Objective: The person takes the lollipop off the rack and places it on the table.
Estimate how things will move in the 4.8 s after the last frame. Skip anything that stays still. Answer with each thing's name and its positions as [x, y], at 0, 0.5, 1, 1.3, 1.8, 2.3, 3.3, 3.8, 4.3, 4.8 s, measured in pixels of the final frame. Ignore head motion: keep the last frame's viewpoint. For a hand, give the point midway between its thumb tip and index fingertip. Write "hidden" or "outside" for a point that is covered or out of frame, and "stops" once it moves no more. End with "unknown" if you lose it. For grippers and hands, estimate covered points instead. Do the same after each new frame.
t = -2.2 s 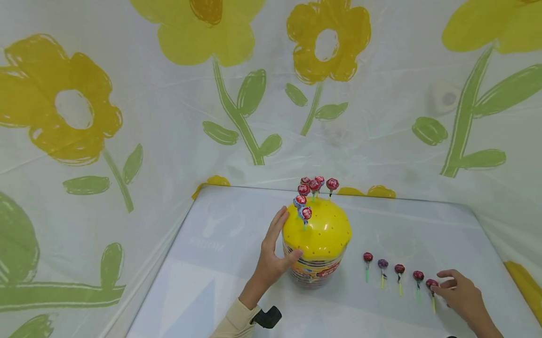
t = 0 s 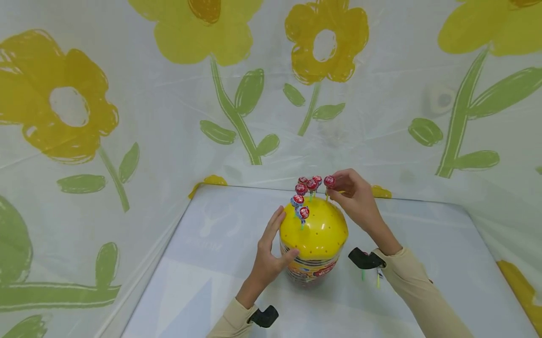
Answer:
red lollipop with yellow stick: [329, 184] [347, 181] [362, 194] [367, 203] [372, 215] [368, 226] [361, 231] stops
blue lollipop with yellow stick: [317, 180] [317, 180] [317, 180] [317, 180] [317, 180] [317, 180] [317, 180] [317, 180] [318, 180] [327, 174]
right hand: [329, 184] [349, 181] [361, 192] [366, 202] [372, 214] [368, 227] [365, 226] [346, 193] [318, 184] [322, 176]

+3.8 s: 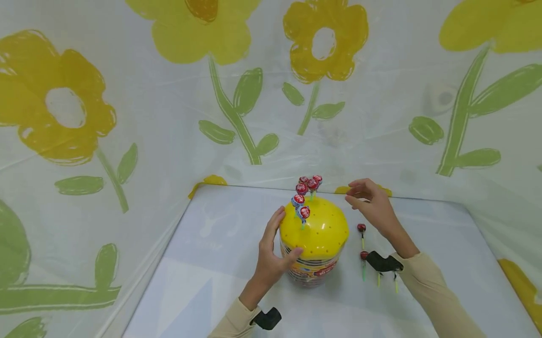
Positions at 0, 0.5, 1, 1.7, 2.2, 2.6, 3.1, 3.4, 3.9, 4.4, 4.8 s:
blue lollipop with yellow stick: [318, 180] [318, 180] [326, 174] [353, 185] [364, 203] [373, 217] [377, 232] [379, 236] stops
right hand: [346, 192] [318, 184] [322, 176] [350, 187] [361, 204] [370, 218] [377, 233] [379, 238] [380, 229] [369, 206] [352, 202]

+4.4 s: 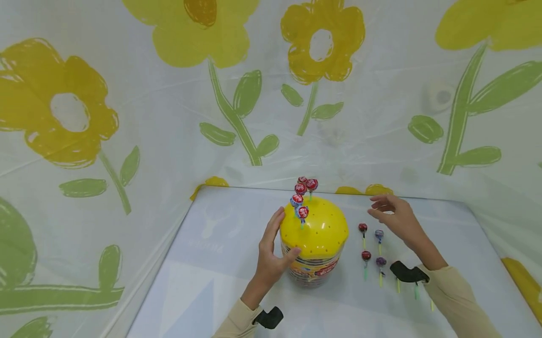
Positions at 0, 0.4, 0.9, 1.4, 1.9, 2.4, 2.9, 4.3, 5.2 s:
red lollipop with green stick: [312, 186] [312, 186] [312, 186] [312, 188] [323, 171] [349, 181] [376, 200] [394, 230] [394, 240]
right hand: [369, 205] [351, 201] [327, 189] [307, 187] [325, 171] [349, 182] [375, 201] [395, 232] [398, 242]

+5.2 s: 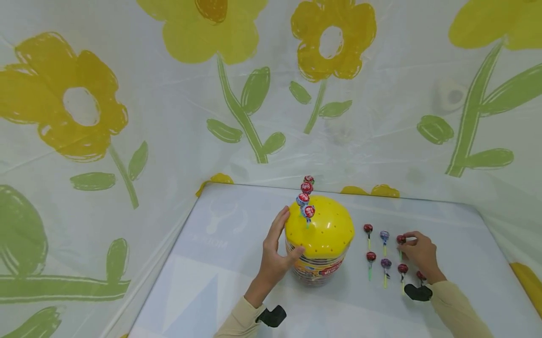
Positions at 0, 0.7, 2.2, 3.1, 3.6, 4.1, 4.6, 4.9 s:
blue lollipop with green stick: [309, 213] [309, 213] [309, 214] [328, 207] [365, 207] [380, 212] [397, 221] [404, 226]
right hand: [404, 244] [390, 220] [307, 216] [325, 209] [361, 211] [376, 216] [393, 224] [402, 227]

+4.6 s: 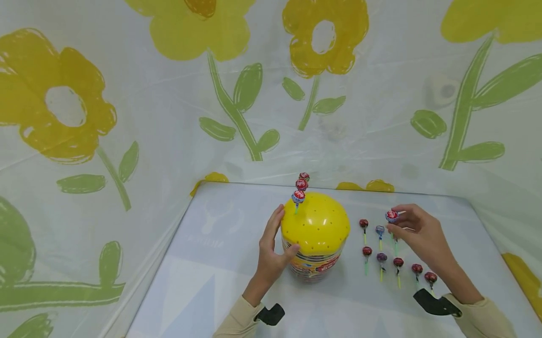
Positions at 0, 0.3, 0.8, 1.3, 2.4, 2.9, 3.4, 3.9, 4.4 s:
blue lollipop with green stick: [392, 217] [399, 221] [412, 229] [417, 240] [413, 243] stops
right hand: [388, 220] [396, 223] [409, 230] [418, 243] [407, 218] [373, 200] [341, 194] [312, 189] [300, 191]

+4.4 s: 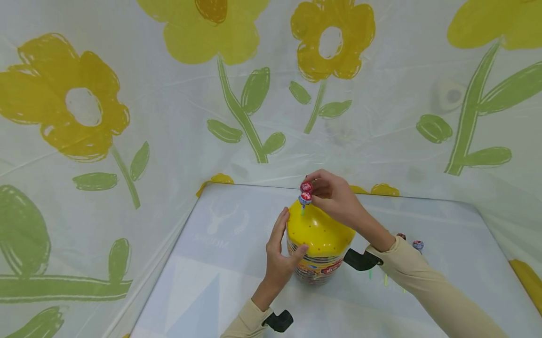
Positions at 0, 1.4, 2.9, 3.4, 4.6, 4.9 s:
pink-red lollipop with yellow stick: [306, 188] [358, 188] [409, 221] [426, 234] [432, 253] [432, 253]
right hand: [305, 192] [356, 191] [407, 224] [424, 236] [442, 257] [439, 243]

